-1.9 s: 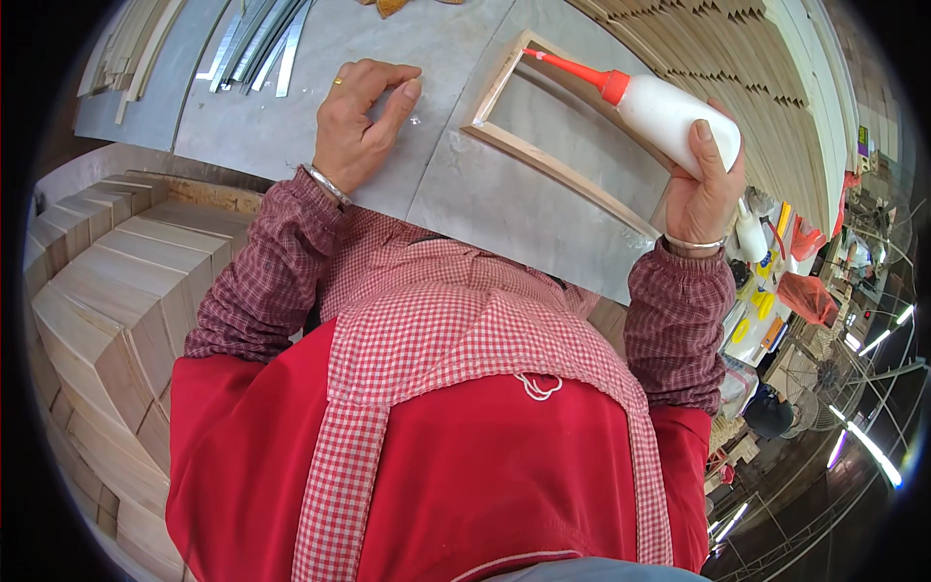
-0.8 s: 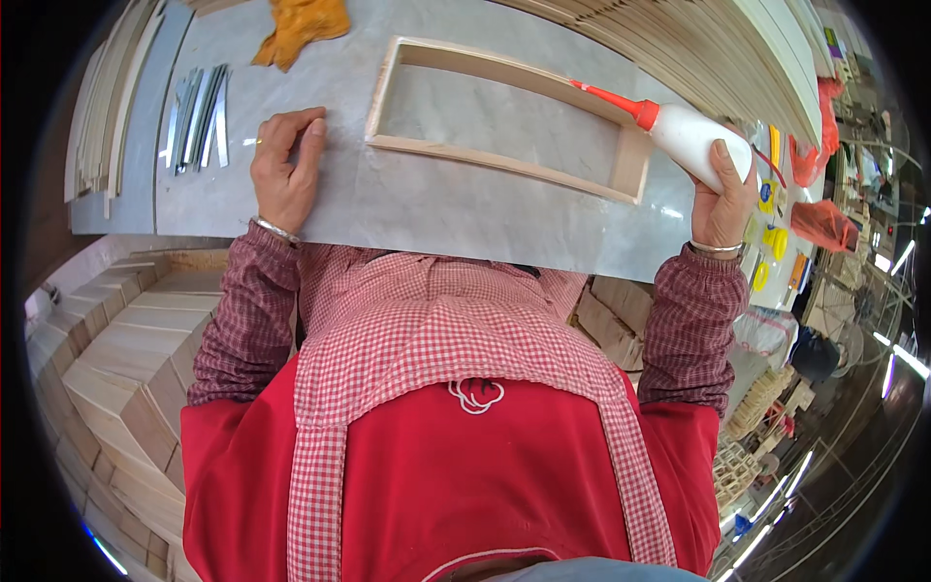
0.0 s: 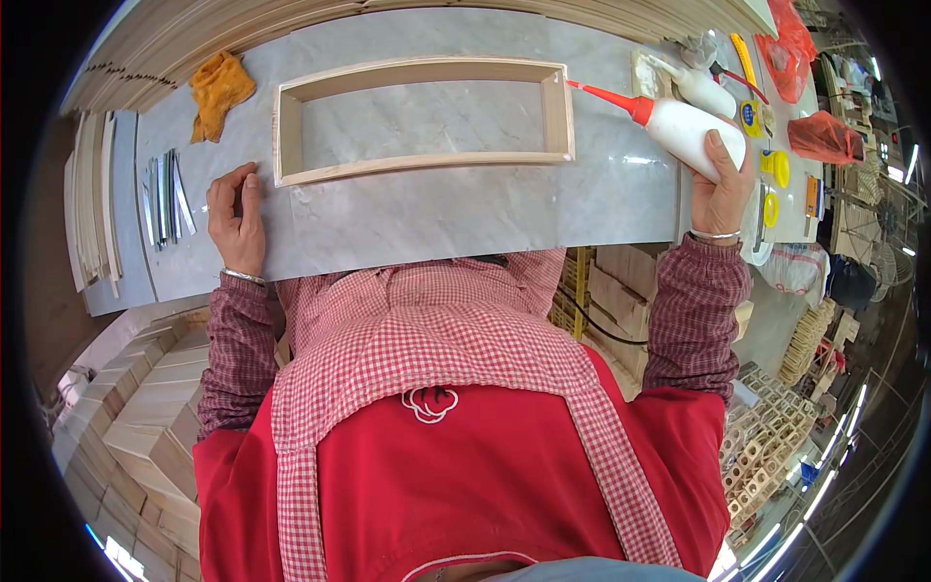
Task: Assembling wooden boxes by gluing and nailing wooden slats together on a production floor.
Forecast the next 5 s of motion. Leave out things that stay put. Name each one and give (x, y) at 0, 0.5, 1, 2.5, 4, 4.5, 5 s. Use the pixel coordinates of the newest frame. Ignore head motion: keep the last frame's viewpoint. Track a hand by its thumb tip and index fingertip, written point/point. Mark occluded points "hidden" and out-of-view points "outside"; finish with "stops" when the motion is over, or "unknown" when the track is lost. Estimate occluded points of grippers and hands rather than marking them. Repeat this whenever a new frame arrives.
white glue bottle with red nozzle: (684, 131) (682, 195) (533, 130) (681, 203) (391, 77) (449, 39) (392, 96)
orange cloth: (220, 92) (220, 92) (220, 92) (220, 92) (193, 174) (264, 95) (276, 90)
left hand: (253, 180)/(254, 166) (252, 176)/(252, 163) (261, 173)/(260, 164) (251, 175)/(252, 160) (187, 145)/(192, 131) (233, 86)/(254, 58) (281, 78)/(317, 55)
right hand: (710, 134)/(722, 117) (709, 204)/(723, 179) (580, 125)/(589, 77) (711, 212)/(725, 185) (432, 36)/(440, 8) (534, 25)/(481, 20) (363, 159)/(403, 50)

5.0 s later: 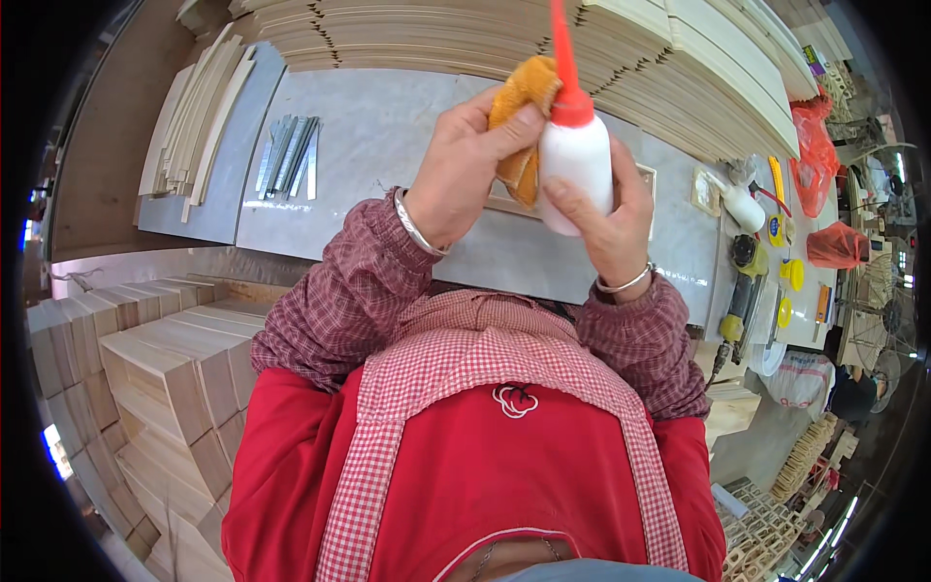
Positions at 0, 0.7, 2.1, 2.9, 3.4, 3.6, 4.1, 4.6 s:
white glue bottle with red nozzle: (575, 157) (602, 170) (588, 145) (604, 210) (581, 196) (609, 193) (728, 251) (707, 269)
orange cloth: (522, 119) (513, 110) (552, 108) (557, 131) (523, 114) (508, 131) (355, 70) (368, 108)
left hand: (532, 114)/(548, 112) (480, 89)/(496, 74) (568, 128)/(536, 98) (559, 146)/(573, 122) (551, 141)/(534, 110) (519, 121)/(514, 105) (365, 79)/(348, 61) (368, 119)/(351, 87)
right hand: (546, 189)/(585, 131) (621, 171)/(587, 149) (583, 164)/(620, 119) (632, 202)/(556, 186) (609, 189)/(573, 168) (637, 187)/(602, 165) (713, 250)/(735, 249) (694, 266)/(720, 265)

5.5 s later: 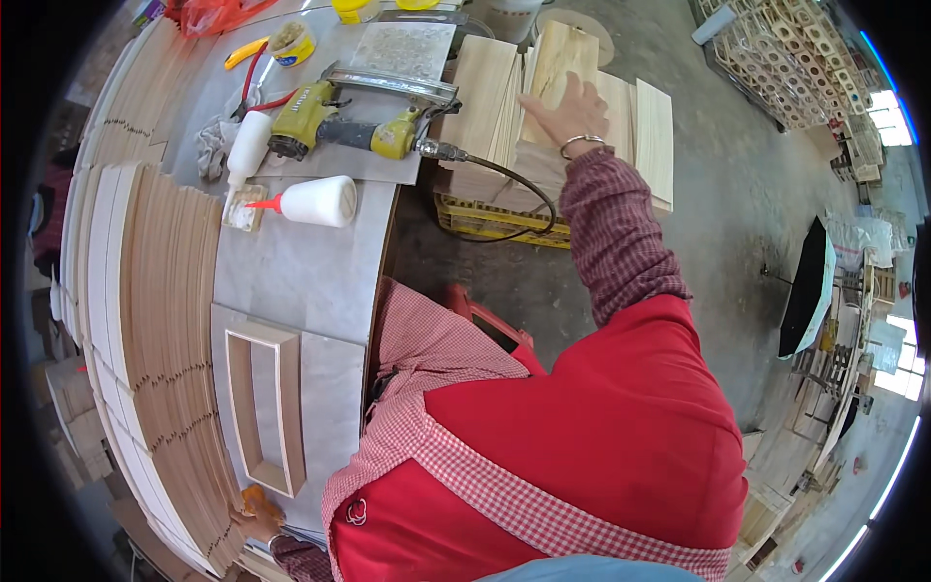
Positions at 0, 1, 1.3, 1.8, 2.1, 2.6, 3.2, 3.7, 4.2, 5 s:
thin wooden panel: (560, 80) (269, 416) (293, 436) (243, 404) (252, 385) (255, 386) (259, 385) (260, 382) stops
left hand: (245, 499)/(227, 500) (337, 406)/(317, 368) (343, 429)/(303, 389) (277, 397)/(225, 366) (283, 375)/(235, 342) (293, 377)/(244, 343) (301, 384)/(252, 347) (304, 383)/(253, 347) stops
right hand: (532, 100)/(573, 81) (290, 324)/(274, 359) (287, 368)/(288, 391) (308, 324)/(299, 322) (305, 327)/(295, 322) (304, 331)/(288, 328) (316, 340)/(296, 336) (315, 342)/(297, 336) (309, 348)/(284, 336) (312, 350)/(286, 340)

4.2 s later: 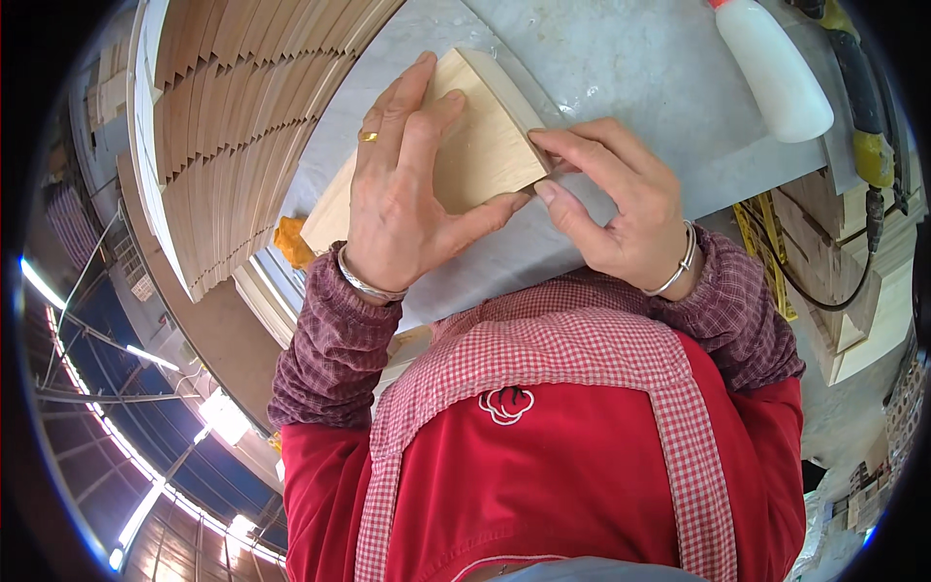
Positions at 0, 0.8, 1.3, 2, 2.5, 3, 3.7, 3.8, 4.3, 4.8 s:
thin wooden panel: (429, 157) (438, 154) (428, 155) (392, 172) (384, 180) (378, 188) (388, 156) (395, 151) (398, 129) (392, 146)
left hand: (506, 197)/(474, 101) (509, 200)/(473, 101) (510, 203)/(468, 103) (509, 196)/(471, 116) (488, 194)/(459, 115) (485, 165)/(419, 83) (487, 159)/(440, 82) (488, 158)/(444, 89) (509, 146)/(460, 83) (496, 151)/(446, 86)
right hand: (561, 185)/(544, 138) (563, 191)/(543, 149) (559, 180)/(537, 135) (537, 169)/(514, 123) (529, 172)/(504, 123) (515, 146)/(498, 111) (554, 164)/(543, 129) (556, 161)/(546, 129) (735, 71)/(733, 25) unknown

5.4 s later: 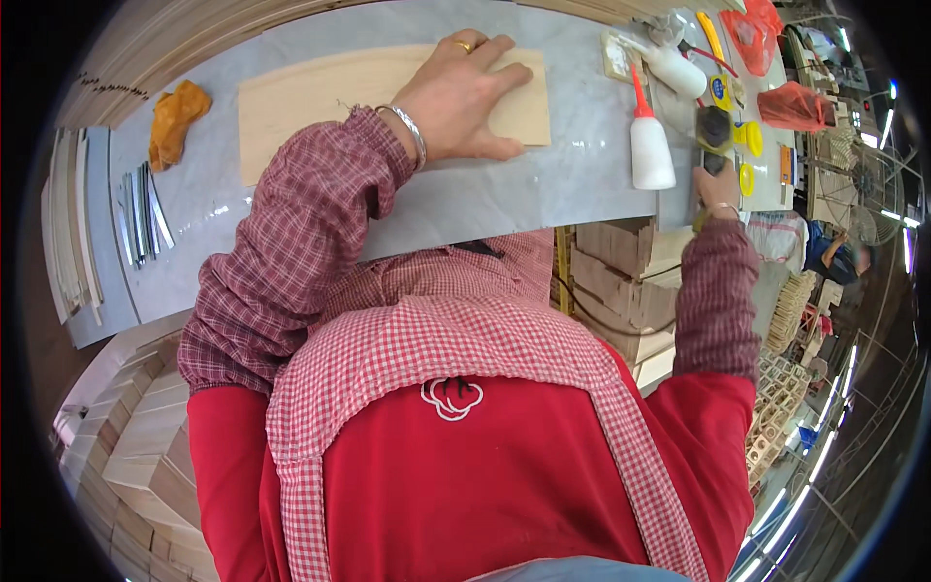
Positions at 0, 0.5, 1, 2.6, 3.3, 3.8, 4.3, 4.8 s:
thin wooden panel: (393, 95) (396, 96) (396, 103) hidden (383, 78) (377, 81) (386, 81) (394, 76)
yellow pneumatic nail gun: (714, 141) (682, 69) (655, 53) (652, 83) (627, 46) (621, 58) (625, 79) (619, 85)
left hand: (503, 129)/(522, 67) (510, 133)/(531, 73) (521, 139)/(533, 82) unknown
right hand: (698, 164)/(714, 157) (681, 133)/(685, 119) (663, 121)/(667, 92) (662, 156)/(668, 115) (650, 157)/(652, 145) (643, 163)/(646, 157) (656, 161)/(648, 146) (656, 166)/(652, 152)

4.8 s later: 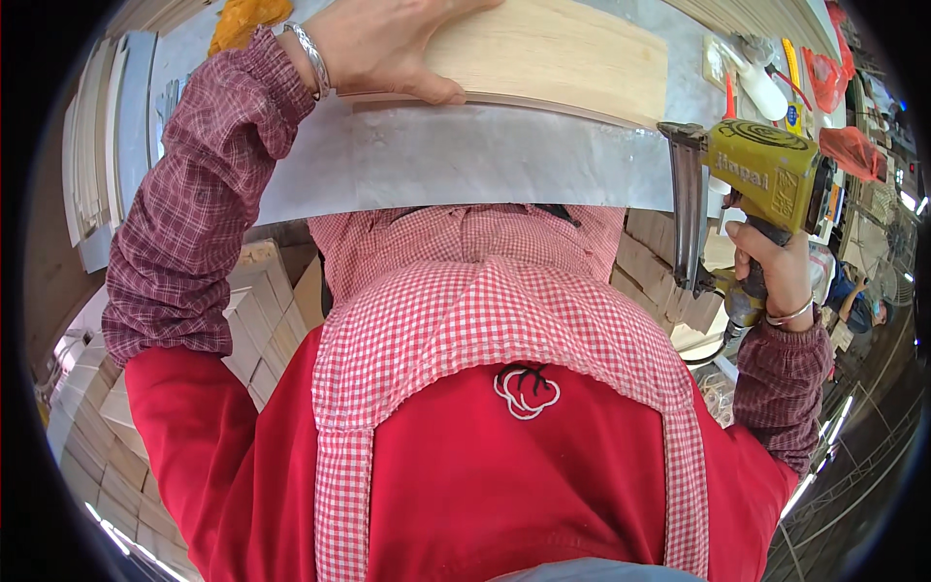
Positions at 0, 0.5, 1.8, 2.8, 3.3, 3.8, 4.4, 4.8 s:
thin wooden panel: (524, 51) (538, 51) (606, 119) (592, 134) (620, 190) (626, 194) stops
yellow pneumatic nail gun: (756, 182) (753, 181) (756, 160) (761, 171) (754, 154) (735, 163) (746, 156) (747, 161)
left hand: (474, 102)/(492, 12) (492, 90)/(520, 6) (547, 129)/(601, 70) (590, 178)/(609, 144) (609, 231)/(630, 206) unknown
right hand: (734, 227)/(734, 212) (725, 228)/(729, 213) (728, 220)/(733, 216) (735, 222)/(739, 201) (728, 216)/(735, 188) (719, 226)/(731, 192) (724, 220)/(734, 201) (720, 227)/(733, 191)

